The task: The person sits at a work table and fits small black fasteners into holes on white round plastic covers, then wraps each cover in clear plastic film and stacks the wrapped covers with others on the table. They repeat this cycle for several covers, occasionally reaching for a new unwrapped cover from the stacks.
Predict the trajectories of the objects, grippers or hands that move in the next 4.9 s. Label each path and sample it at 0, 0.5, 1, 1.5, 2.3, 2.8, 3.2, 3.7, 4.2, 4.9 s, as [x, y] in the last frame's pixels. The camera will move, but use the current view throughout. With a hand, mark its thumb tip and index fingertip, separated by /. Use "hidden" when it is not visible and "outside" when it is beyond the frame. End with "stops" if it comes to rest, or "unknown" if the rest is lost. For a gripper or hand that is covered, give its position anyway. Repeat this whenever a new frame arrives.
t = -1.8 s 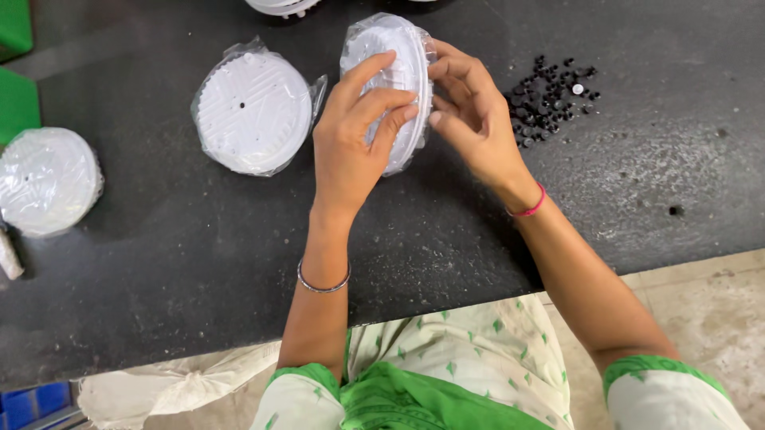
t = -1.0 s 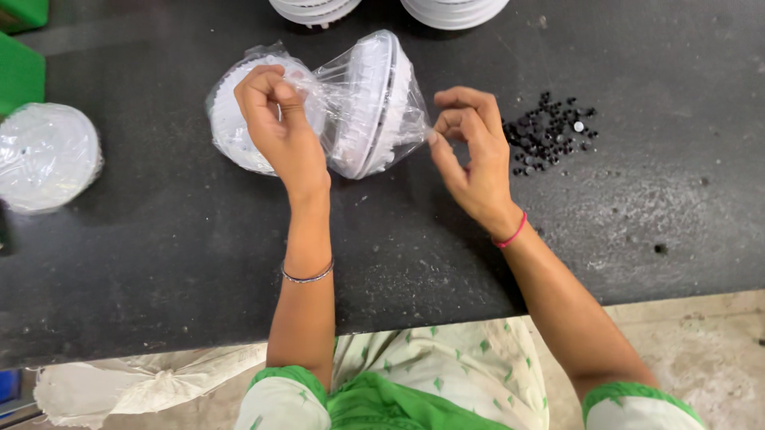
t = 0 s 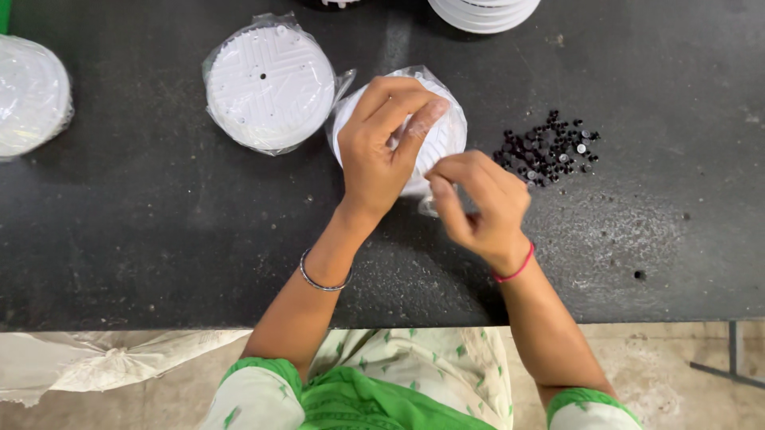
white round ribbed plastic cover: [400, 134] [438, 132] [433, 141] [434, 141] hidden hidden [438, 148] [438, 146] [438, 146] [431, 166]
clear plastic bag: [404, 134] [451, 130] [445, 139] [444, 140] [471, 197] [462, 171] [454, 149] [449, 146] [458, 148] [410, 153]
left hand: [438, 110]/[434, 107] [496, 161]/[497, 152] [355, 88]/[349, 75] [123, 348]/[83, 303] [261, 365]/[221, 296] [266, 397]/[219, 307] [365, 395]/[327, 288] [229, 290]/[150, 199] [382, 116]/[375, 108] [330, 94]/[331, 98]
right hand: [451, 171]/[448, 170] [458, 167]/[474, 127] [451, 157]/[478, 117] [456, 157]/[475, 120] [475, 163]/[469, 143] [472, 161]/[472, 138] [459, 157]/[478, 121] [474, 152]/[491, 122] [474, 150]/[497, 118] [462, 166]/[472, 124]

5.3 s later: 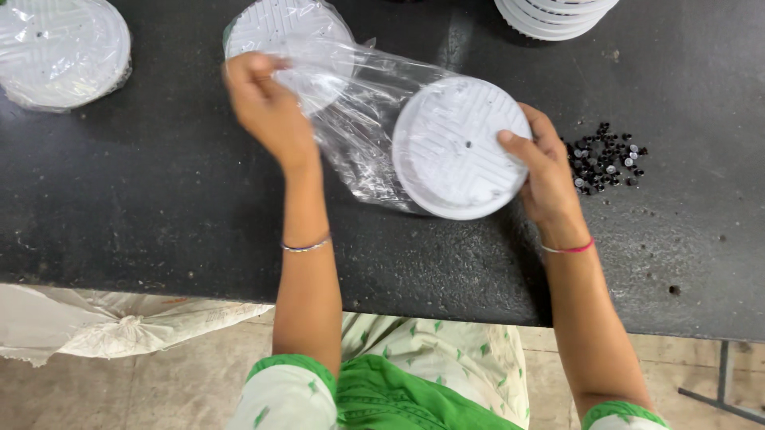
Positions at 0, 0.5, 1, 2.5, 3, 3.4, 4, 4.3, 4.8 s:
white round ribbed plastic cover: [463, 148] [472, 135] stops
clear plastic bag: [377, 125] [341, 104] [423, 168] hidden hidden hidden hidden hidden hidden
white round ribbed plastic cover: [290, 53] [290, 53] [290, 53] [290, 53] [290, 53] [290, 53] [290, 53] [290, 53] [306, 46]
clear plastic bag: [290, 51] [290, 51] [290, 51] [290, 51] [290, 51] [290, 51] [290, 51] [290, 51] [311, 46]
left hand: [249, 54]/[266, 68] [195, 66]/[219, 67] [335, 55]/[333, 53] [493, 255]/[510, 243] [514, 250]/[520, 245] [528, 249]/[536, 241] [405, 67]/[413, 57] [372, 66]/[375, 56] [255, 59]/[234, 64]
right hand: [505, 137]/[508, 107] [510, 126]/[522, 106] [433, 199]/[480, 112] [507, 260]/[506, 252] [502, 261]/[505, 254] [490, 253]/[493, 246] [510, 287]/[515, 277] [542, 347]/[528, 335] [382, 130]/[374, 103]

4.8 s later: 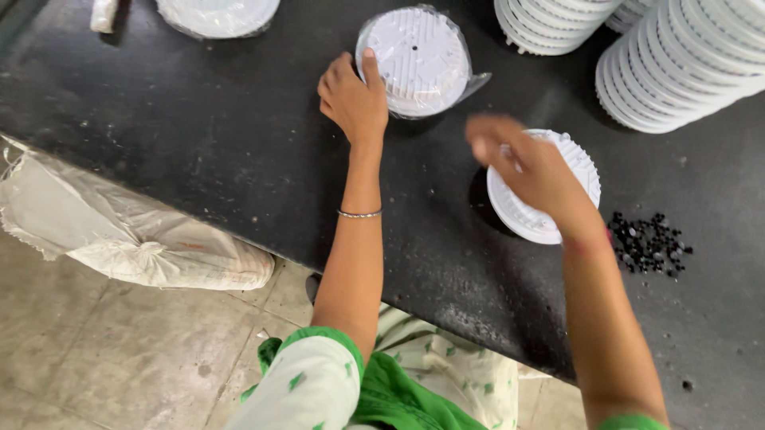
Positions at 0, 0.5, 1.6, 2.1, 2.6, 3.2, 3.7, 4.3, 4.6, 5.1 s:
white round ribbed plastic cover: [414, 61] [430, 54] [470, 74] [459, 78] [455, 73] [457, 60] [448, 77] [465, 87] [459, 119] [463, 135]
clear plastic bag: [417, 62] [430, 54] [470, 74] [460, 79] [459, 73] [457, 61] [461, 69] [472, 90] [461, 127] [464, 141]
left hand: [370, 55]/[347, 53] [403, 37]/[407, 17] [466, 73]/[463, 64] [449, 72]/[448, 67] [446, 67]/[449, 44] [444, 71]/[441, 67] [427, 47]/[421, 37] [437, 63]/[440, 59] [467, 86]/[467, 78] [467, 111]/[466, 99]
right hand: [480, 154]/[476, 129] [456, 57]/[445, 61] [489, 85]/[491, 77] [484, 97]/[483, 84] [490, 75]/[508, 57] [478, 87]/[477, 78] [510, 76]/[507, 61] [546, 81]/[538, 72] [471, 120]/[464, 92] [477, 153]/[492, 118]

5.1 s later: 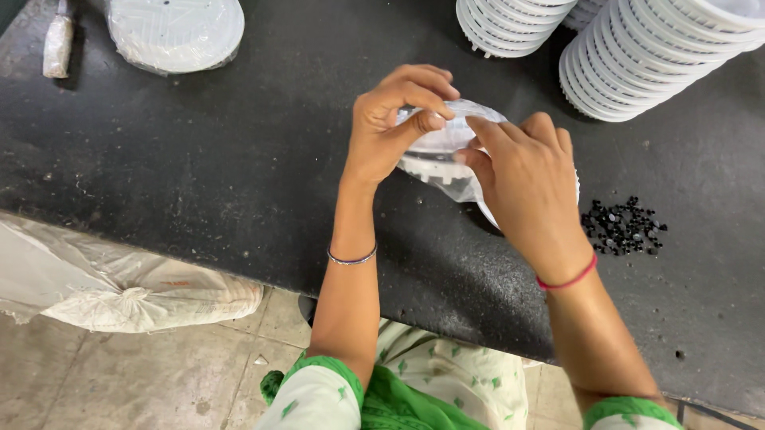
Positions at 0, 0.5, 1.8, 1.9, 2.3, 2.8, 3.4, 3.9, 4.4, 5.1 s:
white round ribbed plastic cover: [447, 146] [445, 159] [422, 85] [421, 87] [415, 76] [411, 81] [419, 108] [413, 119] [412, 110] [416, 103]
clear plastic bag: [448, 150] [445, 162] [437, 85] [434, 87] [426, 77] [427, 79] [433, 104] [307, 124] [293, 118] [381, 134]
left hand: [451, 124]/[449, 113] [458, 155]/[456, 143] [372, 75]/[371, 46] [372, 75]/[367, 42] [365, 73]/[356, 31] [358, 74]/[348, 30] [355, 66]/[369, 55] [192, 119]/[218, 115] [188, 120]/[215, 111] [339, 87]/[336, 91]
right hand: [463, 162]/[474, 127] [441, 207]/[449, 153] [491, 117]/[482, 67] [491, 117]/[486, 72] [477, 130]/[490, 117] [502, 123]/[602, 28] [439, 134]/[450, 91] [433, 120]/[445, 105] [437, 107]/[473, 81] [453, 183]/[451, 151]

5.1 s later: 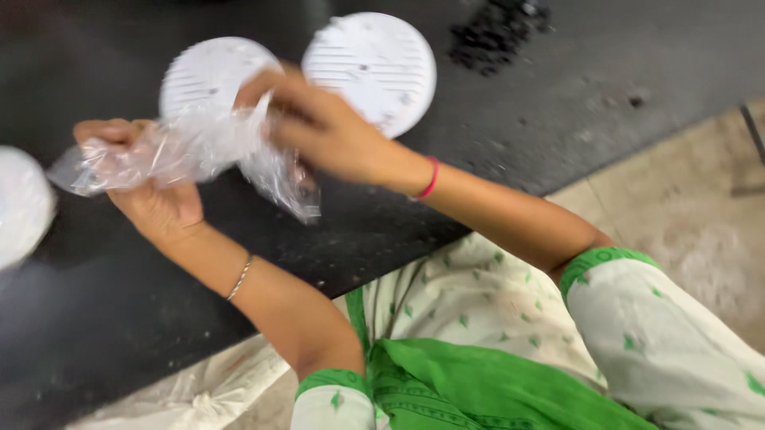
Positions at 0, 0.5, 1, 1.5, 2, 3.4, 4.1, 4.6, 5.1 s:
white round ribbed plastic cover: [222, 93] [222, 93] [222, 93] [222, 93] [222, 93] [222, 93] [218, 85] [144, 87] [107, 121]
clear plastic bag: [197, 153] [442, 222] hidden hidden hidden hidden hidden hidden hidden
left hand: [132, 146]/[137, 150] [428, 224]/[445, 216] [467, 228]/[477, 202] [419, 229]/[415, 225] [466, 210]/[465, 205] [479, 179]/[467, 165] [297, 99]/[281, 55] [213, 81]/[192, 53] [222, 64]/[193, 35]
right hand: [287, 139]/[261, 113] [485, 244]/[461, 227] [551, 174]/[549, 174] [504, 151]/[503, 149] [500, 163]/[501, 158] [479, 151]/[478, 139] [511, 196]/[503, 184] [540, 116]/[503, 100] outside

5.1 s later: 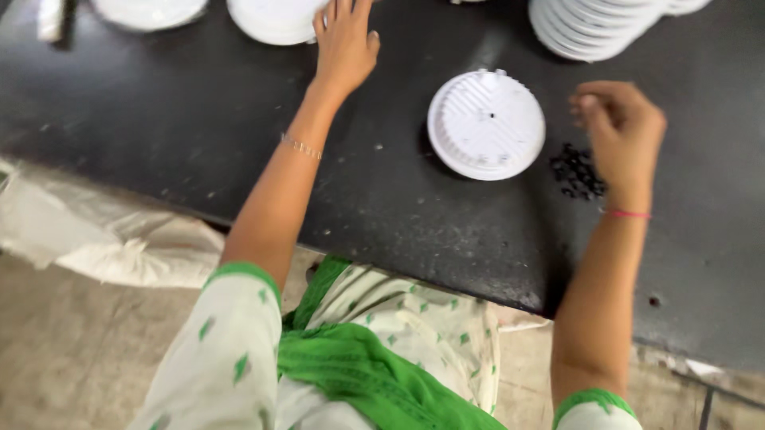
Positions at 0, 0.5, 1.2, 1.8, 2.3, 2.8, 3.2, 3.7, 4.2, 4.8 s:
small black fastener: hidden hidden hidden hidden hidden [569, 133] [540, 129] [499, 122] stops
left hand: [387, 40]/[389, 7] [463, 82]/[458, 76] [453, 90]/[453, 83] [456, 89]/[455, 82] [460, 89]/[457, 85] [461, 88]/[457, 85] [467, 87]/[460, 88] stops
right hand: [594, 100]/[587, 94] [568, 121]/[566, 117] [622, 125]/[629, 116] [618, 149]/[627, 143] [591, 132]/[593, 123] [571, 137]/[578, 126] [577, 129]/[580, 124] [506, 126]/[506, 111] [503, 128]/[499, 113] [509, 113]/[519, 63]

